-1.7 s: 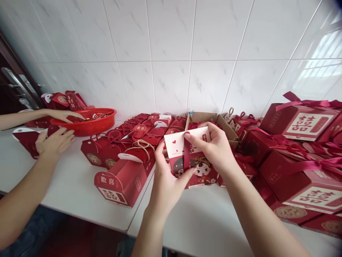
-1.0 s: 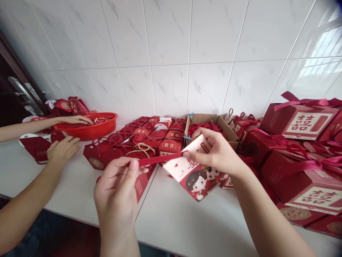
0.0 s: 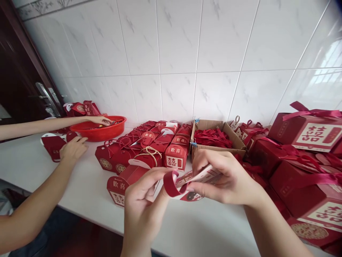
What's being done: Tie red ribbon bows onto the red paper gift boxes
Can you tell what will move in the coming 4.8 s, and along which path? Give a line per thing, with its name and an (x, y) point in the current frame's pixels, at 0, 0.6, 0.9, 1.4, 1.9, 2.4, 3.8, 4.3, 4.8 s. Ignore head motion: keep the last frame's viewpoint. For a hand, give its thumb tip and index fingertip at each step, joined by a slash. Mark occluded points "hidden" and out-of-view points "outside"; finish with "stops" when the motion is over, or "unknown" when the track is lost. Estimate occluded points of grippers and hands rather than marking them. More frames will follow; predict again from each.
red and white gift box with cartoon couple: (196, 184) (197, 183) (197, 182) (190, 177) (186, 169) (187, 168) (193, 183) (193, 195) (198, 198)
short dark red ribbon: (170, 183) (171, 183) (172, 185) (184, 199) (197, 215) (200, 221) (182, 167) (195, 166) (200, 172)
left hand: (178, 177)/(179, 173) (182, 177)/(187, 175) (181, 179)/(187, 176) (185, 196)/(185, 188) (178, 193)/(185, 191) (181, 197)/(187, 196) (181, 171)/(178, 168) (191, 171)/(182, 162) (193, 174)/(185, 163)
right hand: (190, 192)/(199, 181) (187, 193)/(199, 187) (187, 195)/(199, 188) (192, 194)/(205, 190) (197, 199)/(217, 202) (201, 201)/(218, 210) (189, 174)/(197, 160) (196, 175)/(190, 165) (202, 179)/(202, 182)

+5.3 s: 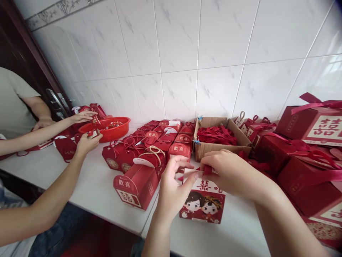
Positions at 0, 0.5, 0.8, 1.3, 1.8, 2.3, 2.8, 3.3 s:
red and white gift box with cartoon couple: (202, 200) (197, 183) (195, 186) (194, 187) (192, 188) stops
short dark red ribbon: (207, 170) (208, 163) (210, 165) (210, 163) (207, 161) (202, 154) stops
left hand: (197, 172)/(188, 162) (195, 172)/(188, 163) (193, 174)/(188, 169) (192, 174)/(187, 170) (190, 171)/(186, 166) (187, 169)/(184, 164) stops
right hand: (204, 173)/(209, 178) (202, 162)/(204, 170) (198, 167)/(205, 174) (197, 169)/(204, 173) (194, 171)/(199, 170) (193, 164)/(193, 161) (194, 160)/(190, 145) (195, 159)/(190, 142)

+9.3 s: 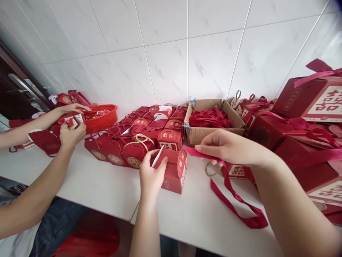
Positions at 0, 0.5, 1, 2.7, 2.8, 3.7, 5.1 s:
red gift box with rounded end flaps: (172, 170) (172, 170) (177, 174) (179, 175) (179, 175) (188, 181) (191, 183)
long red satin ribbon: (238, 198) (234, 196) (232, 195) hidden hidden (209, 182) (167, 164)
left hand: (166, 157)/(160, 151) (167, 156)/(161, 152) (173, 157)/(163, 147) (166, 155)/(163, 153) (166, 155)/(163, 154) (172, 160)/(169, 158) (111, 159)/(111, 161)
right hand: (195, 149)/(212, 160) (192, 159)/(208, 164) (188, 158)/(202, 171) unknown

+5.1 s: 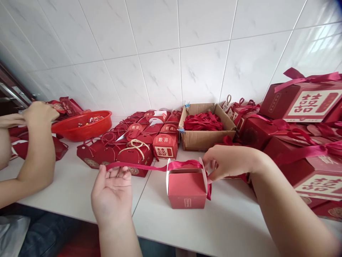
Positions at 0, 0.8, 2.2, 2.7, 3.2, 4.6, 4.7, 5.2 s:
red gift box with rounded end flaps: (187, 187) (187, 187) (188, 187) (187, 188) (192, 184) (196, 177) stops
long red satin ribbon: (163, 168) (162, 168) (168, 169) (173, 170) (192, 161) (190, 157) (192, 157) (193, 157)
left hand: (106, 166)/(107, 168) (88, 177)/(91, 182) (88, 180)/(85, 186) unknown
right hand: (213, 183)/(210, 179) (217, 172)/(209, 170) unknown

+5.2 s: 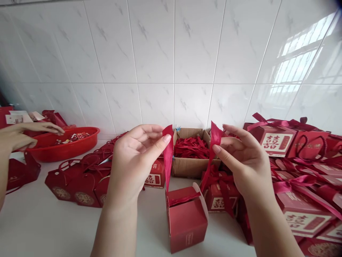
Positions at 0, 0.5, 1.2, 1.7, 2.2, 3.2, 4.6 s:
red gift box with rounded end flaps: (187, 218) (186, 218) (190, 215) (193, 208) (193, 205) (192, 209) (192, 209)
long red satin ribbon: (183, 198) (185, 196) (189, 195) (191, 189) (192, 192) (191, 192) (190, 194)
left hand: (170, 139)/(162, 131) (171, 136)/(165, 135) (166, 133)/(163, 130) (164, 131)/(160, 128) (169, 133)/(169, 130) (204, 157)/(198, 162) (196, 154)/(193, 164)
right hand: (216, 147)/(223, 128) (219, 147)/(224, 139) (223, 146)/(229, 139) (226, 141)/(231, 137) (225, 140)/(226, 140) (206, 144)/(207, 157) (201, 163)/(197, 170)

